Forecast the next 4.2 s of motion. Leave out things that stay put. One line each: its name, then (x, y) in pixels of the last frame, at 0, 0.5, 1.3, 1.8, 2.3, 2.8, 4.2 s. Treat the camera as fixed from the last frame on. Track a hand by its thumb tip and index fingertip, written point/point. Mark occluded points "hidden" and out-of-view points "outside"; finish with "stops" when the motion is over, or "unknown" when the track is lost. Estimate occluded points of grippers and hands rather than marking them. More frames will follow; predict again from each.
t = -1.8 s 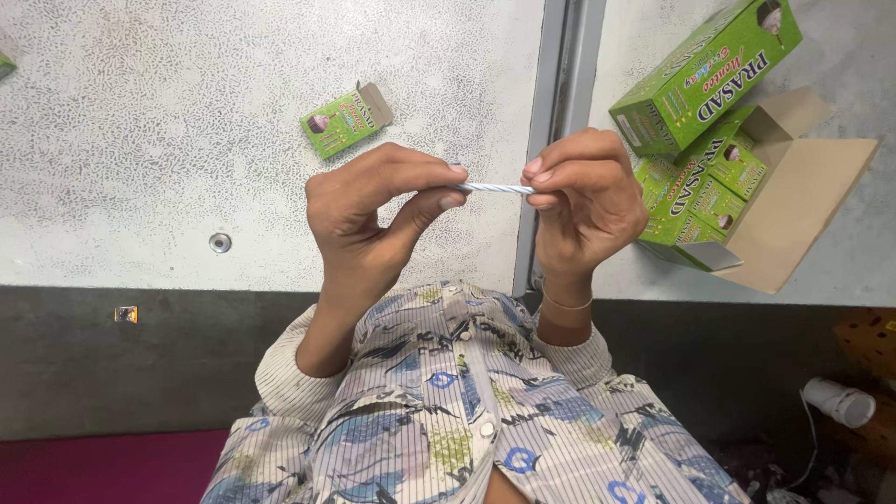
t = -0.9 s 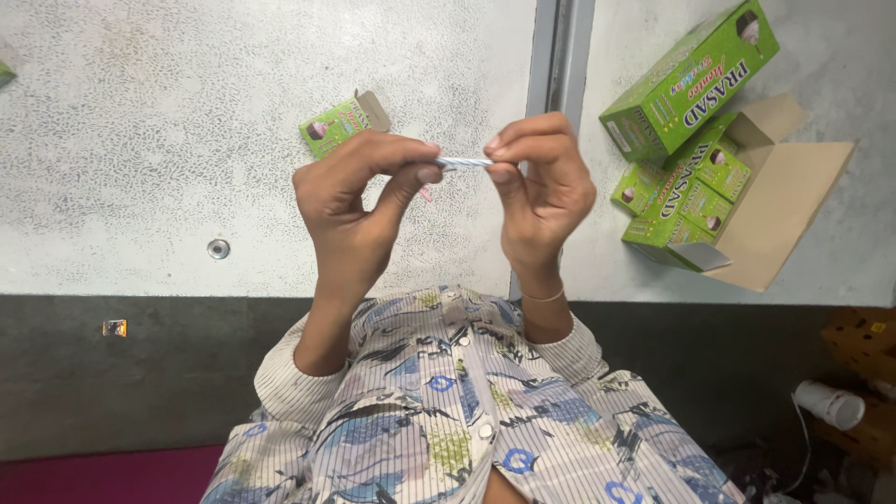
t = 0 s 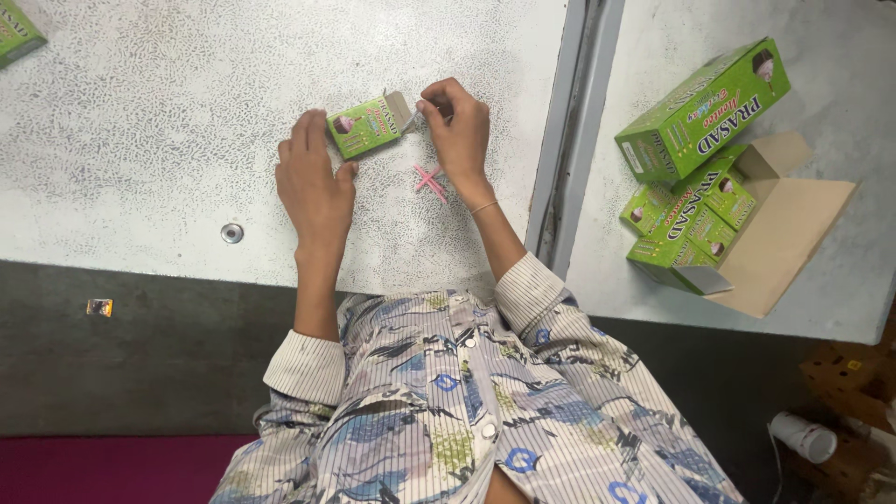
blue-and-white striped candle: (413, 119) (398, 131) hidden hidden hidden hidden hidden
blue-and-white striped candle: (438, 174) hidden hidden (452, 175) (483, 174) (548, 216) (629, 213)
left hand: (351, 170)/(321, 116) (354, 159)/(344, 96) (359, 161)/(340, 109) (388, 165)/(377, 123) (468, 183)/(462, 141) (534, 245)/(528, 186) (532, 228)/(534, 207)
right hand: (422, 101)/(423, 100) (404, 126)/(408, 123) (405, 129)/(396, 130) (463, 184)/(461, 173) (495, 175)/(500, 175) (545, 207)/(570, 205) (613, 223)/(633, 215)

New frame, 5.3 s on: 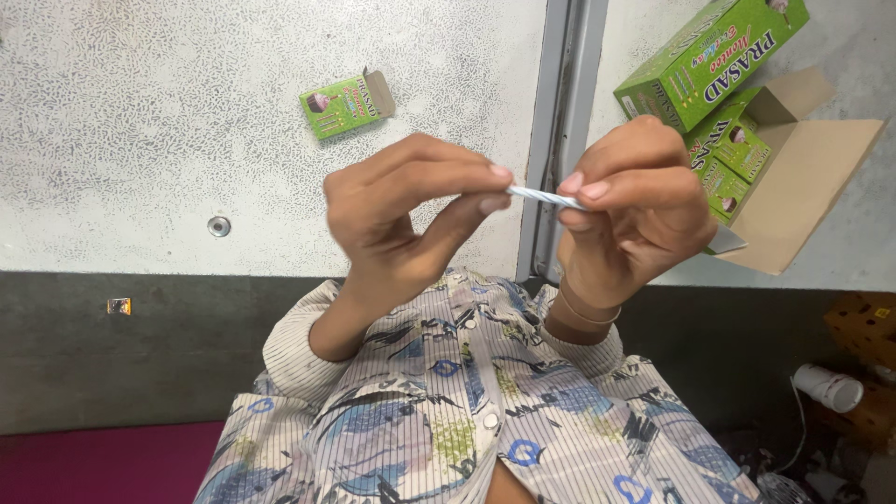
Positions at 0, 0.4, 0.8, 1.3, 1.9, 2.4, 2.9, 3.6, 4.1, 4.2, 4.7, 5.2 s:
blue-and-white striped candle: (543, 197) (531, 189) (437, 78) (379, 92) hidden hidden hidden hidden hidden hidden hidden hidden
pink striped candle: (406, 153) (406, 153) (406, 153) (406, 153) (406, 153) (449, 140) (535, 212) (526, 209) (527, 208) (528, 208) (527, 209) (522, 198)
left hand: (500, 193)/(498, 174) (514, 174)/(511, 158) (387, 96)/(385, 69) (324, 142)/(285, 100) (353, 135)/(341, 117) (437, 174)/(439, 135) (493, 225)/(498, 202) (484, 219)/(481, 196) (486, 218)/(479, 194) (485, 217)/(481, 196) (492, 215)/(490, 194) (492, 209)/(492, 188)
right hand: (558, 204)/(598, 188) (536, 213)/(572, 195) (467, 91)/(480, 74) (385, 81)/(388, 79) (436, 132)/(421, 124) (459, 140)/(460, 139) (553, 206)/(577, 189) (548, 202)/(577, 191) (545, 212)/(571, 189) (547, 213)/(571, 189) (545, 216)/(569, 192) (525, 193)/(561, 184)

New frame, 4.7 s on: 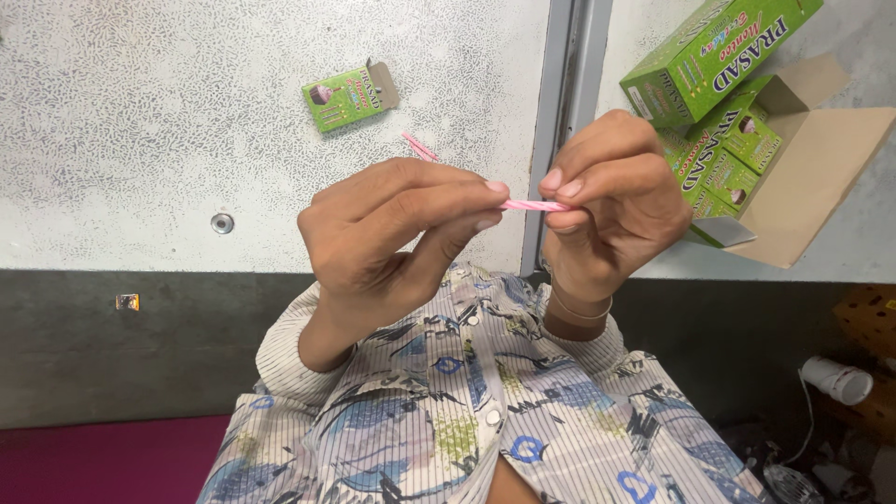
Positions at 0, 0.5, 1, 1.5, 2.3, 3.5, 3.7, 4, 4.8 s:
pink striped candle: (532, 206) (527, 194) (462, 90) (385, 66) hidden hidden hidden hidden hidden
pink striped candle: (421, 147) (421, 147) (421, 147) (421, 147) (421, 147) (520, 188) (519, 184) (518, 184) (502, 85)
left hand: (496, 211)/(494, 190) (497, 206)/(496, 184) (332, 92)/(314, 51) (333, 128)/(280, 66) (362, 133)/(354, 91) (470, 200)/(466, 183) (475, 199)/(471, 182) (475, 193)/(467, 178) (398, 125)/(380, 75)
right hand: (551, 213)/(575, 188) (531, 189)/(567, 179) (490, 83)/(508, 67) (397, 59)/(400, 57) (440, 163)/(448, 158) (545, 183)/(585, 173) (540, 177)/(577, 168) (545, 181)/(570, 167) (533, 96)/(551, 88)

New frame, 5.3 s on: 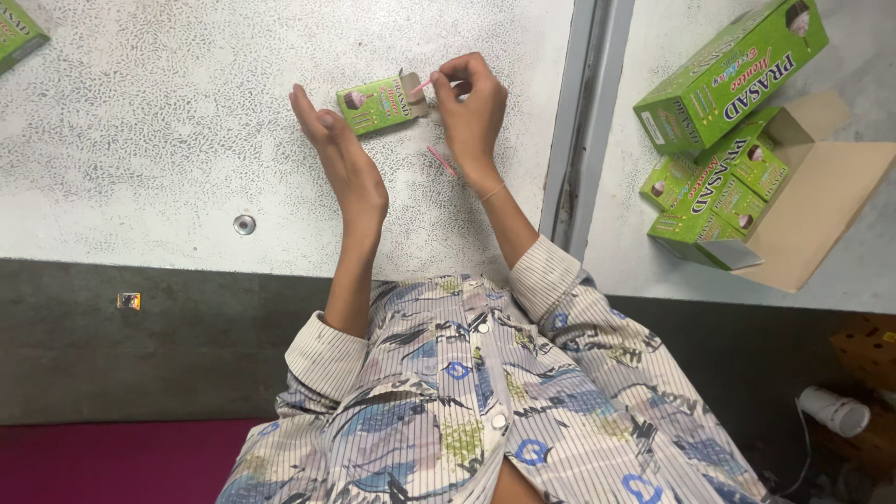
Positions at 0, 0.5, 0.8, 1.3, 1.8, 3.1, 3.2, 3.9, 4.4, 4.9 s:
pink striped candle: (423, 85) (404, 91) (406, 98) hidden hidden hidden hidden hidden hidden hidden
pink striped candle: (442, 162) (442, 162) (442, 162) (448, 167) (454, 171) (522, 161) (510, 162) (508, 167) (529, 147) (435, 91)
left hand: (325, 117)/(296, 89) (327, 119)/(306, 93) (326, 118)/(305, 92) (338, 120)/(317, 95) (457, 180)/(457, 153) (517, 170)/(516, 160) (514, 169)/(508, 160) (507, 181)/(505, 162) (483, 156)/(485, 145) (370, 156)/(325, 99)
right hand: (435, 74)/(440, 75) (421, 102)/(405, 93) (434, 125)/(428, 107) (422, 124)/(417, 101) (453, 159)/(456, 157) (516, 196)/(525, 153) (516, 192)/(529, 153) (524, 169)/(536, 154) (533, 151)/(548, 140) (442, 80)/(452, 84)

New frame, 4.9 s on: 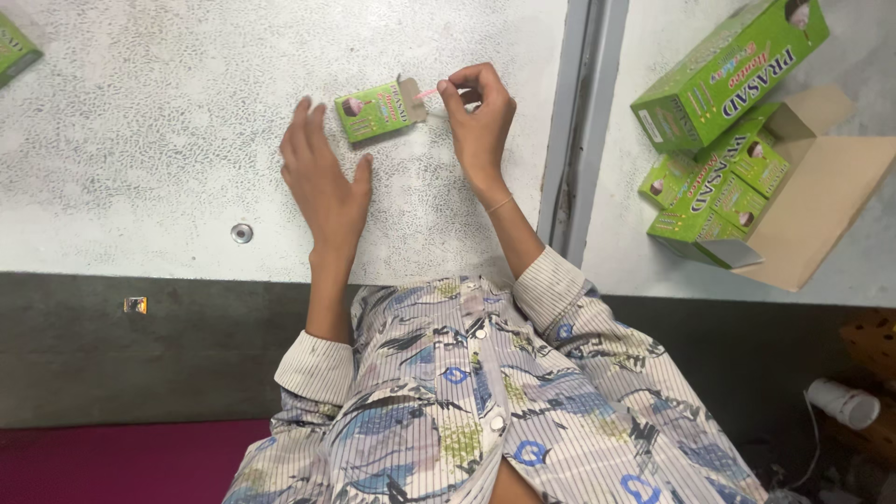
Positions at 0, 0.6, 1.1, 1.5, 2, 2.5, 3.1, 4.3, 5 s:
small green Prasad candle box: (372, 112) (398, 117) (430, 141) (430, 148) (429, 147) (437, 144) (436, 141) (87, 86) (11, 48)
left hand: (367, 158)/(320, 102) (419, 141)/(388, 69) (451, 160)/(433, 107) (453, 165)/(436, 116) (453, 163)/(432, 105) (454, 167)/(435, 106) (454, 162)/(449, 111) (79, 134)/(57, 70) unknown
right hand: (439, 81)/(449, 84) (435, 98)/(425, 90) (453, 141)/(440, 106) (451, 147)/(447, 119) (445, 152)/(447, 131) (456, 138)/(463, 132) (467, 154)/(451, 127) (560, 180)/(562, 164) (614, 193)/(622, 177)

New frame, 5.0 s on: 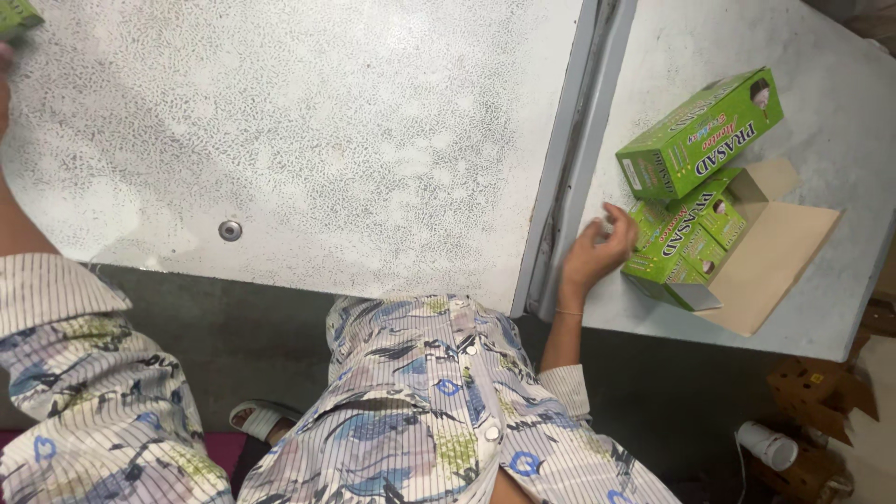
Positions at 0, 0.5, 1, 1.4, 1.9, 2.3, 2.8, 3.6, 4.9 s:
small green Prasad candle box: (645, 223) (628, 222) (520, 174) (466, 181) (460, 183) (461, 192) (475, 174) (458, 164) (462, 176)
right hand: (593, 222)/(602, 209) (603, 220)/(635, 219) (502, 196)/(547, 154) (453, 213)/(459, 162) (440, 208)/(455, 164) (451, 203)/(456, 171) (471, 190)/(472, 161) (482, 180)/(489, 142) (456, 195)/(470, 166)

